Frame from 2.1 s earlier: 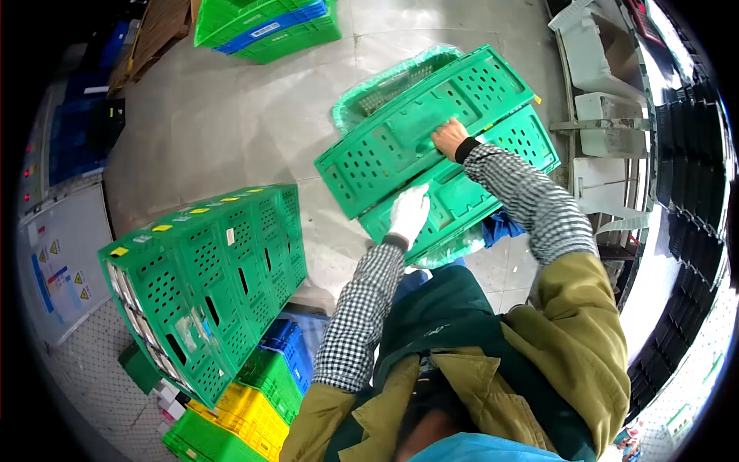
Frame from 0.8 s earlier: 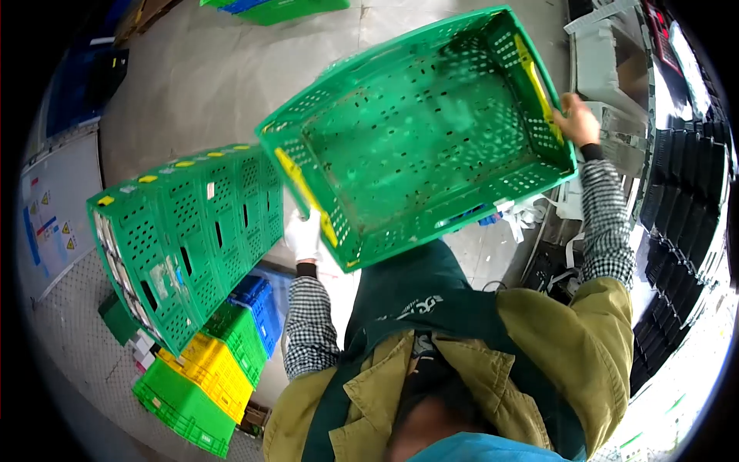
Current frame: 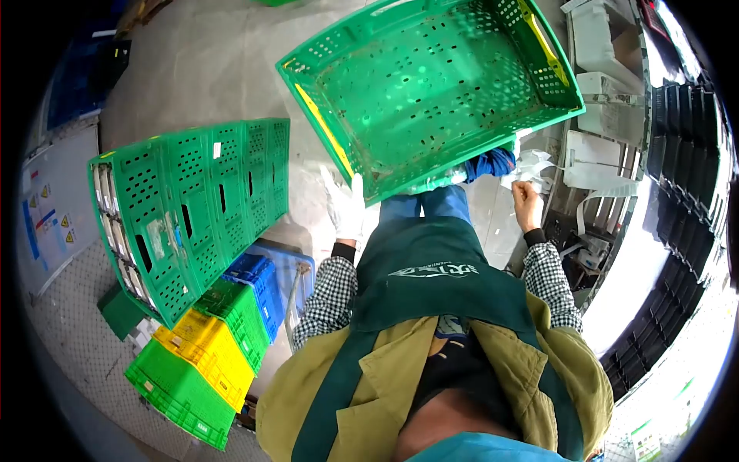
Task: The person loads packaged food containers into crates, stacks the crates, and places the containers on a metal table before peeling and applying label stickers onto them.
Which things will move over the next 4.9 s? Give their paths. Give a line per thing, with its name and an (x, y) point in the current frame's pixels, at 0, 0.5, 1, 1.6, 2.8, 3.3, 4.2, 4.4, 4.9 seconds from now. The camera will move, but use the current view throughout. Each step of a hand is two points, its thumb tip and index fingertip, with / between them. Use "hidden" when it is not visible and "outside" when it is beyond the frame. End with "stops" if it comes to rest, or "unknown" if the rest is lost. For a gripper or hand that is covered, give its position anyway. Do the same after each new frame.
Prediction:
stack of black bean sprout trays: hidden hidden hidden hidden (566, 445) (567, 431) (597, 423) (603, 428) (662, 392)
stack of black bean sprout trays: hidden hidden hidden hidden (556, 442) (552, 427) (573, 429) (580, 435) (638, 400)
left hand: (358, 181)/(327, 170) (339, 233)/(326, 226) (327, 222)/(312, 210) (599, 275)/(619, 268) (563, 438)/(575, 441) (553, 434)/(561, 436) (577, 442)/(588, 435) (583, 449)/(595, 441) (640, 416)/(652, 408)
right hand: (515, 184)/(515, 184) (382, 164)/(381, 157) (469, 80)/(473, 81) (555, 349)/(557, 348) (528, 424)/(528, 421) (545, 402)/(544, 397) (557, 410)/(556, 407) (565, 410)/(565, 407) (623, 356)/(623, 351)

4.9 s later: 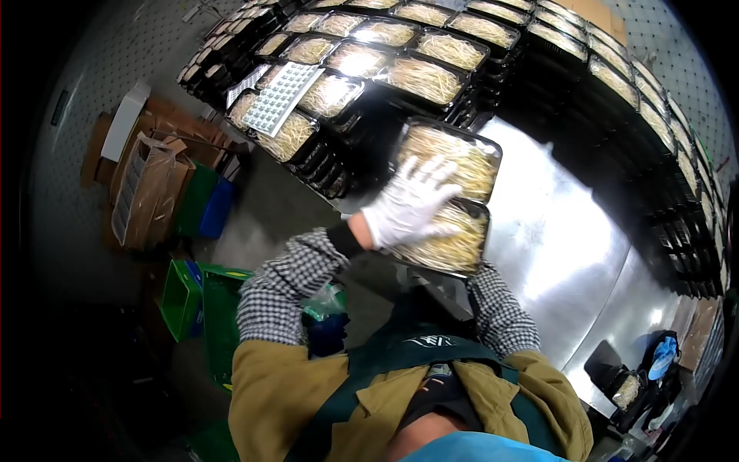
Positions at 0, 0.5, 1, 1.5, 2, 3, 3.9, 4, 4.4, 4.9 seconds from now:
stack of black bean sprout trays: (448, 159) (383, 124) (389, 118) stops
stack of black bean sprout trays: (445, 234) (344, 172) (365, 178) hidden hidden hidden hidden hidden (401, 165) (401, 165)
short stack of black bean sprout trays: (625, 390) (625, 390) (625, 390) (628, 395) (623, 404) (652, 438) (651, 424) stops
stack of black bean sprout trays: hidden hidden hidden hidden hidden (721, 286) (721, 286) (720, 280) (714, 294) (692, 286)
left hand: (455, 231)/(458, 187) (353, 148)/(372, 124) (377, 141)/(381, 112) (633, 292)/(650, 272) (619, 383)/(621, 365) (657, 435)/(658, 425) unknown
right hand: (473, 220)/(471, 217) (419, 190)/(421, 189) (584, 360)/(581, 360) (623, 396)/(619, 393) (617, 408)/(615, 402) (645, 442)/(645, 437) (696, 300)/(691, 302) (695, 291)/(691, 291) (679, 314)/(682, 306) (651, 301)/(654, 289)

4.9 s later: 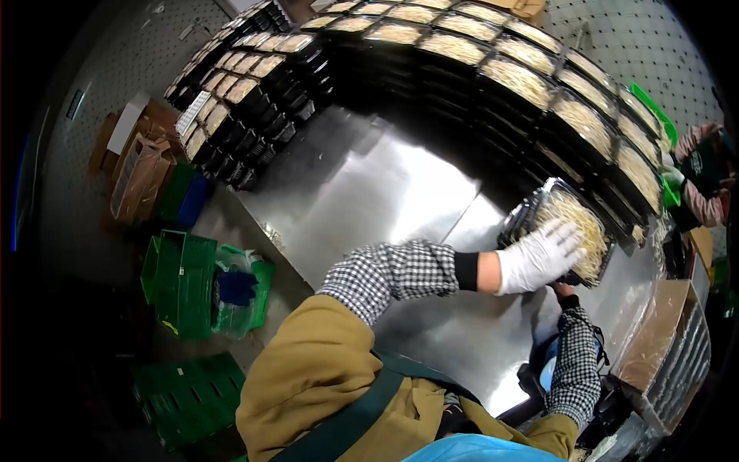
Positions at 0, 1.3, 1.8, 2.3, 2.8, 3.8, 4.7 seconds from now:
stack of black bean sprout trays: (566, 234) (306, 37) (422, 39) stops
black bean sprout tray: hidden hidden hidden (638, 224) (669, 178) stops
stack of black bean sprout trays: hidden hidden (651, 184) (651, 184) (624, 161) (638, 177) (287, 161)
stack of black bean sprout trays: hidden hidden (650, 142) (650, 142) (641, 127) (646, 141) (354, 104)
stack of black bean sprout trays: hidden hidden hidden (671, 142) (668, 133) (661, 113) (398, 47)
left hand: (563, 268)/(583, 249) (313, 47)/(311, 30) (596, 133)/(600, 80) (671, 156)/(664, 112) (656, 135)/(654, 121) (678, 154)/(675, 123) (367, 82)/(374, 42)
right hand: (541, 278)/(546, 263) (455, 157)/(453, 157) (635, 249)/(631, 249) (643, 236)/(639, 241) (629, 174)/(623, 177) (616, 223)/(618, 219) (457, 229)/(467, 223)

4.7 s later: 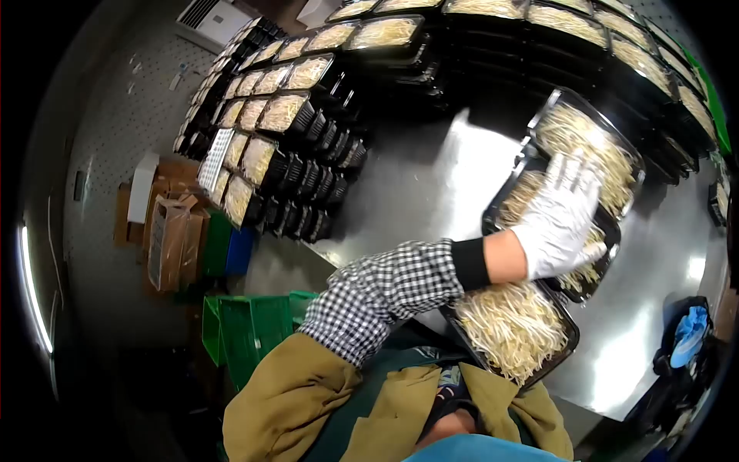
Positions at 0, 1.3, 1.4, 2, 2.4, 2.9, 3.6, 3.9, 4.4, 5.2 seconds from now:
stack of black bean sprout trays: (508, 327) (322, 181) (309, 172) (243, 114) stops
stack of black bean sprout trays: (552, 231) (333, 116) (335, 114) (274, 62) stops
stack of black bean sprout trays: (587, 150) (357, 61) (359, 60) (302, 18) stops
stack of black bean sprout trays: (691, 116) (691, 116) (691, 116) (691, 116) (691, 116) (652, 95) (670, 103) (689, 130) (649, 234) (381, 78)
stack of black bean sprout trays: (672, 72) (672, 72) (672, 72) (672, 72) (672, 72) (668, 60) (675, 63) (687, 76) (664, 133) (410, 30)
stack of black bean sprout trays: (661, 44) (661, 44) (661, 44) (661, 44) (661, 44) (670, 42) hidden hidden (683, 63) outside
left hand: (612, 246)/(601, 173) (315, 178)/(312, 125) (308, 170)/(307, 124) (305, 146)/(313, 110) (657, 73)/(643, 20) unknown
right hand: (602, 305)/(607, 296) (401, 179)/(420, 177) (396, 177)/(414, 171) (607, 225)/(610, 218) (702, 205)/(697, 207) (674, 114)/(667, 114) (671, 116)/(669, 114) (682, 168)/(679, 165) (655, 228)/(653, 221) (475, 67)/(474, 65)

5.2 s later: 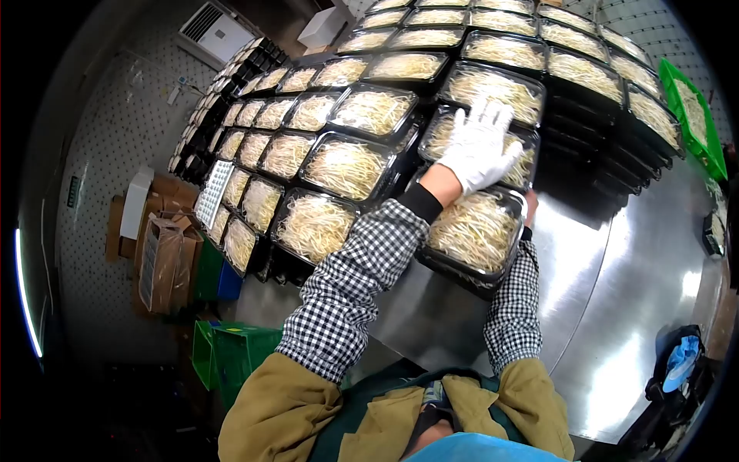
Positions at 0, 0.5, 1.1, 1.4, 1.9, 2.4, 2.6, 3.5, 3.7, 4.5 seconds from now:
stack of black bean sprout trays: (473, 233) (465, 220) (470, 251) (419, 326) (343, 249) (496, 47) stops
stack of black bean sprout trays: (479, 148) (449, 141) (453, 137) stops
stack of black bean sprout trays: (494, 92) (479, 83) stops
stack of black bean sprout trays: (654, 118) (654, 118) (654, 118) (654, 118) (654, 118) (654, 118) (654, 118) (611, 120) (597, 112) (622, 131)
stack of black bean sprout trays: (639, 82) (639, 82) (639, 82) (639, 82) (639, 82) (639, 82) (639, 82) (626, 79) (620, 67) (641, 77)
left hand: (518, 149)/(508, 108) (489, 173)/(468, 120) (497, 295)/(478, 237) (405, 373)/(380, 326) unknown
right hand: (523, 185)/(521, 179) (508, 246)/(512, 241) (498, 274)/(501, 272) (461, 320)/(465, 320) (388, 276)/(392, 276) (488, 274)/(486, 270) (572, 280)/(569, 279) (641, 134)/(636, 134) (633, 123)/(630, 124) (644, 121)/(642, 119)

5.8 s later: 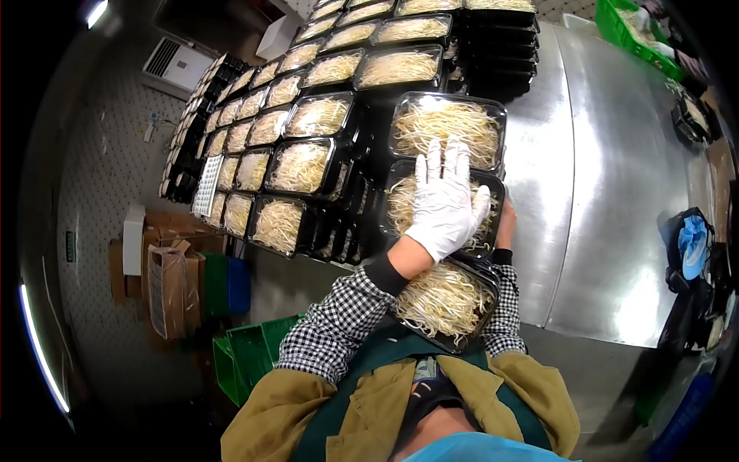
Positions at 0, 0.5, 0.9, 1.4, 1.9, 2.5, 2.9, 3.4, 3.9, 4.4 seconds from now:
stack of black bean sprout trays: (445, 300) (411, 269) (426, 259) (389, 238) (356, 288) (356, 277) stops
stack of black bean sprout trays: (445, 208) (406, 181) (383, 189) stops
stack of black bean sprout trays: (448, 133) (414, 109) (397, 120) stops
white strip of label stickers: hidden hidden hidden hidden hidden hidden (314, 260) (238, 323) (246, 352) (268, 326)
left hand: (483, 189)/(461, 144) (439, 158)/(425, 126) (412, 166)/(391, 126) (396, 312)/(385, 262) (336, 321)/(320, 298) (306, 256)/(298, 254) (311, 262)/(317, 253) (238, 325)/(240, 322) (245, 354)/(249, 349) (258, 318)/(273, 319)
right hand: (494, 198)/(497, 188) (483, 189)/(487, 181) (438, 283)/(440, 267) (465, 248)/(467, 241) (380, 215)/(375, 186) (398, 312)/(396, 300) (278, 332)/(273, 327) (237, 330)/(246, 315) (326, 277)/(345, 277) (267, 330)/(277, 320)

